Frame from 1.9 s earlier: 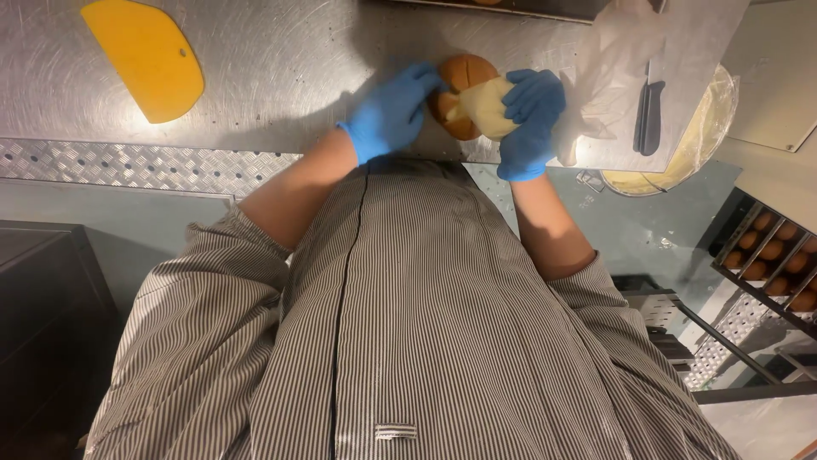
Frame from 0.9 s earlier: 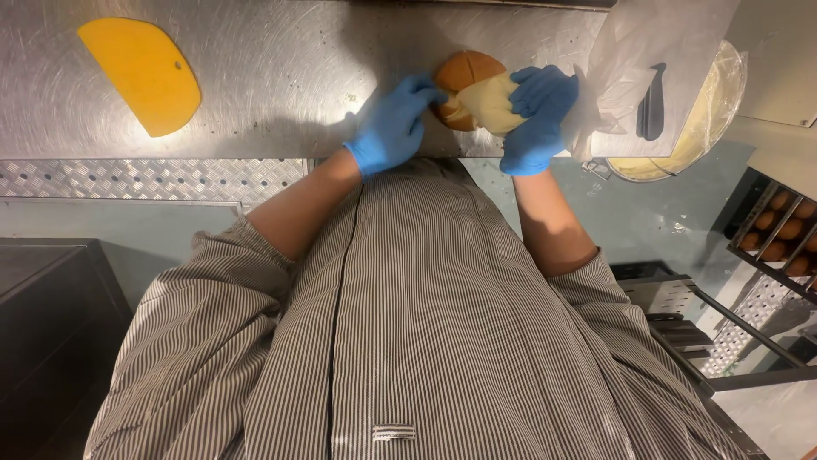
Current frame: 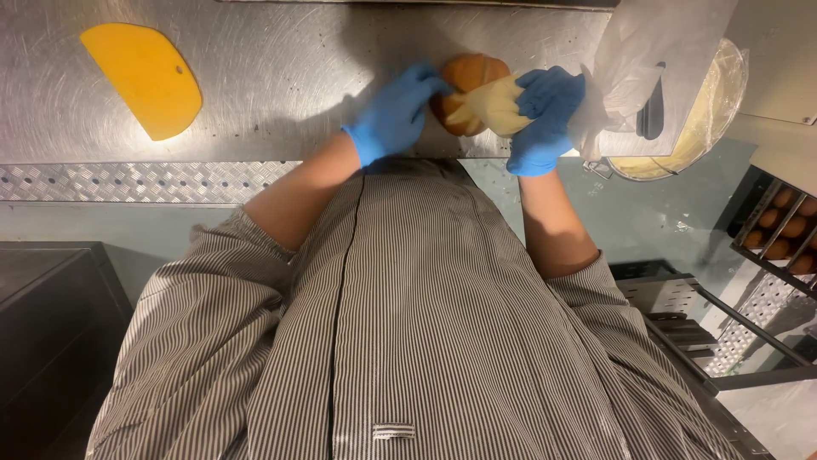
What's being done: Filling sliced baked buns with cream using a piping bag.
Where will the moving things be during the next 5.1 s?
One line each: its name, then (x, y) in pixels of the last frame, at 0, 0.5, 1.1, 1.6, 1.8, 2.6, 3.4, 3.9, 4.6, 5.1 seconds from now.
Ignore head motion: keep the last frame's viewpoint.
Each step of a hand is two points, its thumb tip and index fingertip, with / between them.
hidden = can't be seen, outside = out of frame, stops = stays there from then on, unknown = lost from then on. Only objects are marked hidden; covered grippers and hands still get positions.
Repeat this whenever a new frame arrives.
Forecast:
cream-filled piping bag: (503, 105) (498, 105) (507, 104) (505, 106) (513, 112) (514, 114) (520, 115) (637, 136) (676, 140) (657, 126)
round baked bun: (468, 91) (473, 84) (475, 90) (482, 94) (482, 100) (488, 105) (490, 107) (499, 110) (505, 104) outside
left hand: (416, 109)/(445, 88) (419, 125)/(433, 102) (426, 124)/(451, 99) (444, 89)/(477, 56) (444, 98)/(470, 87) (431, 120)/(456, 88) (436, 130)/(452, 106) (475, 132)/(474, 118) (481, 104)/(492, 93) outside
right hand: (577, 83)/(562, 65) (576, 79)/(565, 65) (580, 85)/(570, 68) (574, 83)/(579, 63) (580, 92)/(579, 70) (586, 91)/(579, 75) (590, 92)/(593, 73) (736, 130)/(686, 116) (752, 138)/(711, 119) (742, 120)/(692, 106)

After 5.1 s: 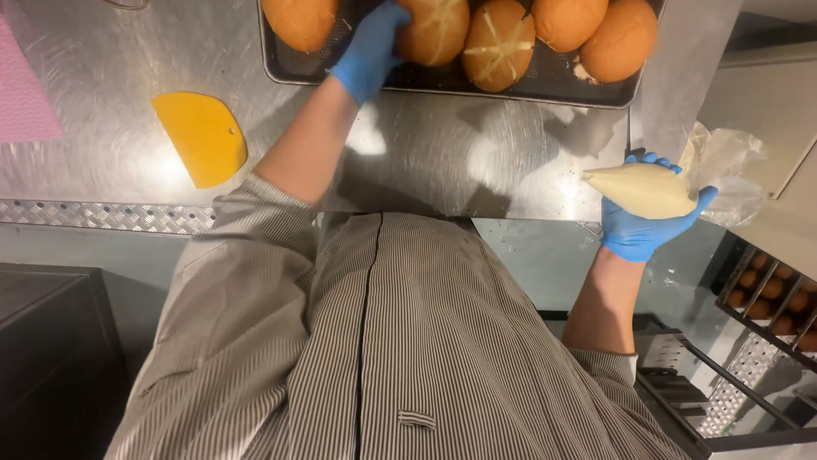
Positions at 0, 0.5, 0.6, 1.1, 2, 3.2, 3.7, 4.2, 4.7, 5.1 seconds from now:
cream-filled piping bag: (647, 190) (646, 187) (646, 188) (618, 174) (507, 142) (506, 145) (511, 148) (511, 148) (521, 152) (516, 154)
round baked bun: (301, 19) (310, 4) (322, 8) (468, 139) (470, 129) (477, 136) (480, 141) (485, 140) (492, 144) (490, 146)
left hand: (401, 19)/(414, 4) (324, 20)/outside (337, 37)/outside (458, 177)/(472, 139) (451, 186)/(443, 149) (436, 182)/(462, 156) (442, 155)/(473, 131) (442, 174)/(452, 146) (452, 156)/(474, 140) (455, 152)/(471, 123)
right hand: (718, 191)/(676, 177) (723, 187)/(678, 173) (722, 186)/(674, 170) (693, 167)/(647, 149) (558, 115)/(542, 136) (550, 118)/(535, 137) (556, 121)/(546, 128) (559, 124)/(543, 143) (565, 132)/(564, 124) (570, 132)/(567, 125)

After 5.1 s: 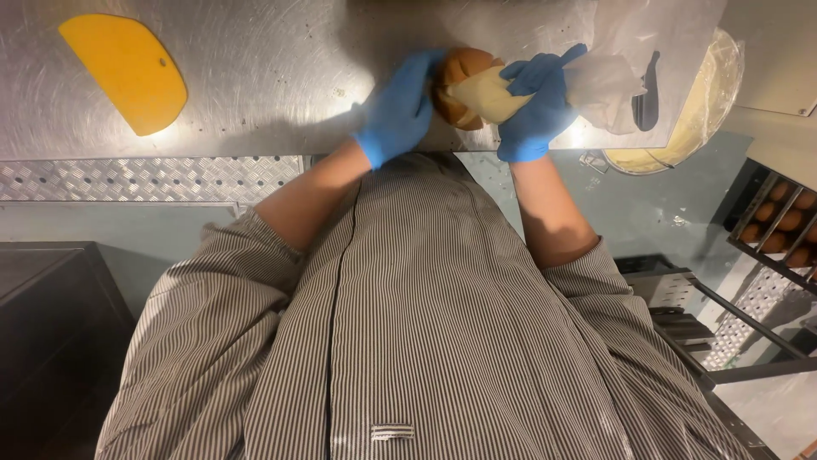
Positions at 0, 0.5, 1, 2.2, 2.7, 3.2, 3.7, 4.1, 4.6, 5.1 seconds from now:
cream-filled piping bag: (494, 95) (508, 106) (512, 113) (542, 122) (583, 122) (555, 117) (657, 146) (662, 146) (618, 82) (612, 138)
round baked bun: (466, 87) (481, 100) (491, 100) (496, 103) (497, 103) (494, 102) (530, 101) (514, 94) outside outside
left hand: (423, 97)/(438, 60) (429, 120)/(453, 102) (445, 99)/(475, 63) (466, 130)/(465, 101) (474, 125)/(471, 111) (473, 128)/(467, 103) (516, 121)/(505, 95) (486, 107)/(496, 80) outside outside
right hand: (556, 63)/(551, 54) (566, 87)/(561, 90) (571, 94)/(577, 70) (609, 107)/(604, 90) (667, 105)/(670, 89) (648, 94)/(621, 85) (724, 162)/(696, 140) (736, 159)/(701, 138) (708, 80)/(658, 67) (696, 147)/(652, 125)

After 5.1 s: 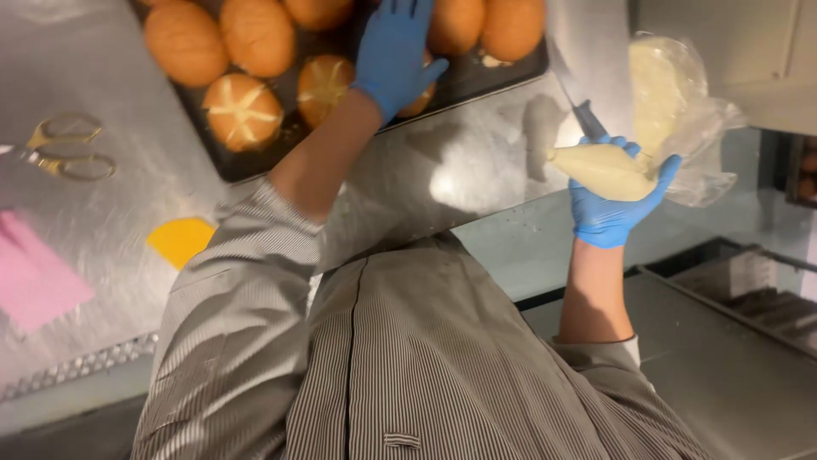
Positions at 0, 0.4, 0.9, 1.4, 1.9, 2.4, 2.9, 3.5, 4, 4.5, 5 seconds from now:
cream-filled piping bag: (608, 171) (633, 190) (609, 153) (546, 152) (499, 162) (500, 162) (506, 160) (501, 160) (500, 162) (508, 161) (511, 166)
round baked bun: (456, 22) (474, 22) (465, 167) (465, 161) (464, 156) (468, 160) (476, 169) (481, 173) (480, 174) (489, 177) (502, 173)
left hand: (437, 58)/outside (463, 68)/(461, 5) (462, 204)/(459, 163) (471, 218)/(470, 181) (468, 213)/(463, 176) (459, 210)/(451, 182) (452, 203)/(462, 171) (446, 183)/(457, 148) (447, 212)/(465, 176) (451, 185)/(467, 160) (456, 195)/(460, 162)
right hand: (683, 158)/(637, 153) (706, 181)/(663, 172) (677, 123)/(635, 127) (608, 110)/(571, 128) (532, 127)/(523, 148) (543, 115)/(537, 142) (551, 111)/(546, 137) (542, 114)/(538, 136) (538, 119)/(537, 137) (543, 122)/(540, 139) (552, 127)/(548, 145)

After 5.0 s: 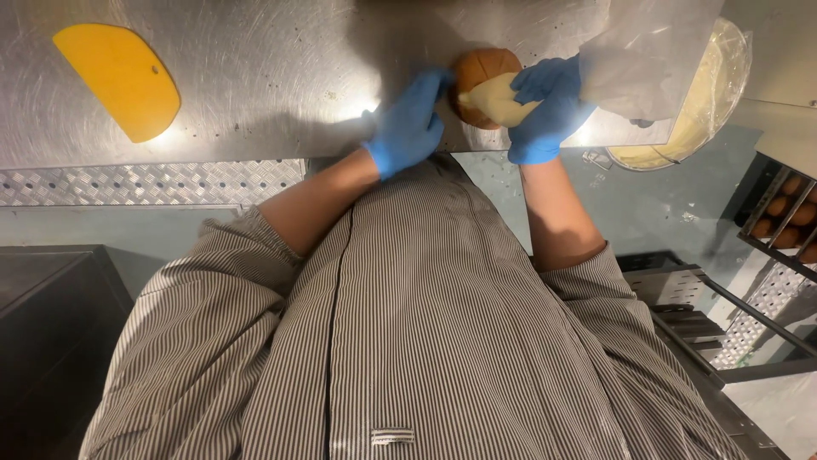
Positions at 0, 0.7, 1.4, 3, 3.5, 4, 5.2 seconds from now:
cream-filled piping bag: (504, 98) (517, 107) (518, 107) (694, 154) (699, 146) (687, 156) outside
round baked bun: (485, 86) (499, 95) (501, 93) outside outside stops
round baked bun: hidden hidden hidden outside outside outside (451, 82)
left hand: (434, 117)/(450, 78) (441, 135)/(468, 109) (446, 125)/(472, 102) outside unknown
right hand: (568, 61)/(554, 85) (585, 78)/(565, 98) (578, 83)/(558, 104) (770, 173)/(723, 150) (771, 169)/(726, 146) (758, 177)/(718, 152) outside

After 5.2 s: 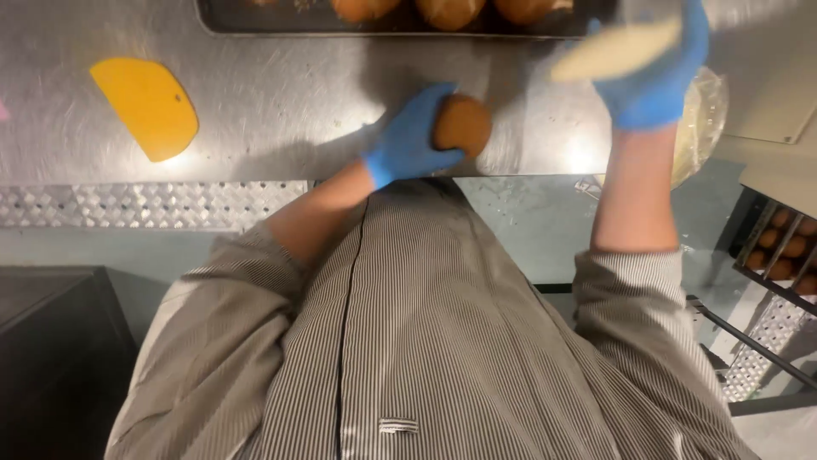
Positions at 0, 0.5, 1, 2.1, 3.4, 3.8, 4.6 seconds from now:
cream-filled piping bag: (622, 49) (588, 2) stops
round baked bun: (461, 126) (387, 166) (427, 148) (462, 141) (420, 147) (439, 177) (463, 166)
black-handled bread knife: (618, 93) (618, 93) (625, 144) (491, 213) (498, 250) (493, 236) (486, 211)
left hand: (456, 153)/(456, 91) (338, 123)/(412, 109) (370, 100)/(455, 88) (399, 120)/(465, 81) (323, 130)/(425, 82) (347, 180)/(443, 86) (388, 156)/(465, 107)
right hand: (697, 15)/(651, 9) outside (614, 183)/(631, 183) (498, 260)/(495, 247) (516, 295)/(517, 280) (511, 280)/(515, 275) (496, 261)/(503, 255)

